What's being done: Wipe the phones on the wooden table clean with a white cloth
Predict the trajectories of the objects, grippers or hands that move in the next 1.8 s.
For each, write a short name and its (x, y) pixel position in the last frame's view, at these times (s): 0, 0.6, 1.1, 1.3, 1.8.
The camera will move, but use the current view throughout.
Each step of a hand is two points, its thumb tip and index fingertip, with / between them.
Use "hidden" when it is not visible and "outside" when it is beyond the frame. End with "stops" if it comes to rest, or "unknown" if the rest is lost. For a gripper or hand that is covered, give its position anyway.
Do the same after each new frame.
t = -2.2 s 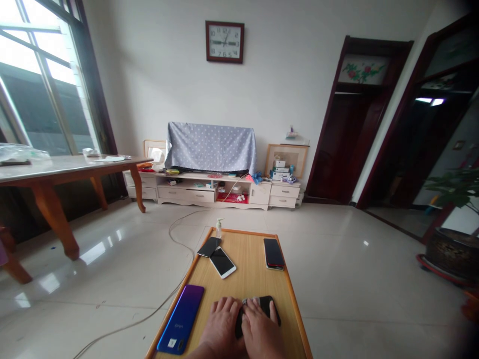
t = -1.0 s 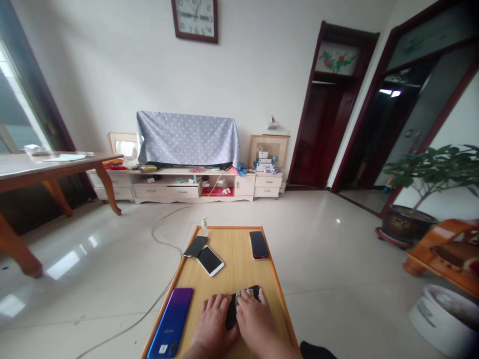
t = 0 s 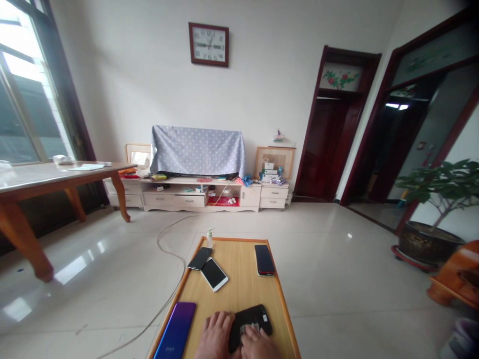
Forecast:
right hand: (245, 344)/(237, 334) (245, 345)/(236, 339) (242, 340)/(235, 334) (243, 335)/(236, 331) (249, 344)/(241, 333)

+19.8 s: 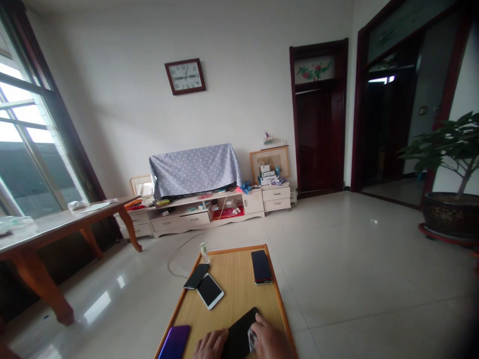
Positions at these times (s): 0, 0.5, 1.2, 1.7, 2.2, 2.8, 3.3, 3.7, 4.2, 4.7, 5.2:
black smartphone: (242, 334) (243, 332) (244, 328) (244, 323) (233, 308) (249, 279) (260, 270) (260, 268) stops
small white cloth: (252, 338) (255, 331) (259, 328) (259, 319) (256, 337) (259, 310) (270, 290) (270, 286) (269, 284) (269, 285) (265, 292)
right hand: (263, 342)/(252, 338) (260, 334)/(254, 324) (259, 317)/(256, 318) (258, 308)/(257, 306) (254, 321)/(254, 326) (257, 290)/(259, 302) (268, 278)/(270, 286) (269, 272)/(269, 280) (268, 270)/(269, 278) (269, 273)/(267, 276) (263, 278)/(263, 282)

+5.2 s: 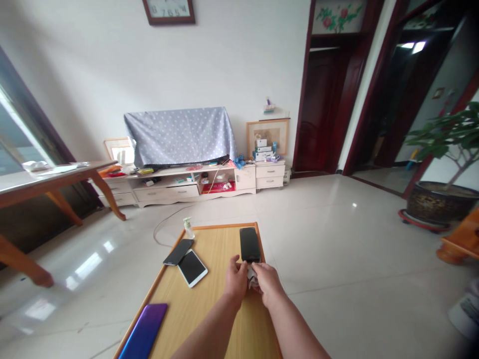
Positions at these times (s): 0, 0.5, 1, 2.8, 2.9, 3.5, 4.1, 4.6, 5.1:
small white cloth: (252, 278) (239, 293) (232, 310) (220, 350) (215, 344) (204, 354) (212, 325) (200, 345) (210, 326)
white smartphone: (192, 267) (190, 268) (193, 281) (215, 330) (214, 331) (217, 327) (215, 326) (218, 325) (212, 329)
left hand: (245, 260)/(240, 257) (213, 284)/(202, 270) (209, 313)/(202, 294) unknown
right hand: (251, 263)/(250, 267) (238, 274)/(239, 282) (233, 290)/(232, 295) (223, 346)/(222, 331) (216, 348)/(213, 333) outside/(199, 338) (192, 355)/(204, 326) outside/(189, 346) (194, 354)/(205, 325)

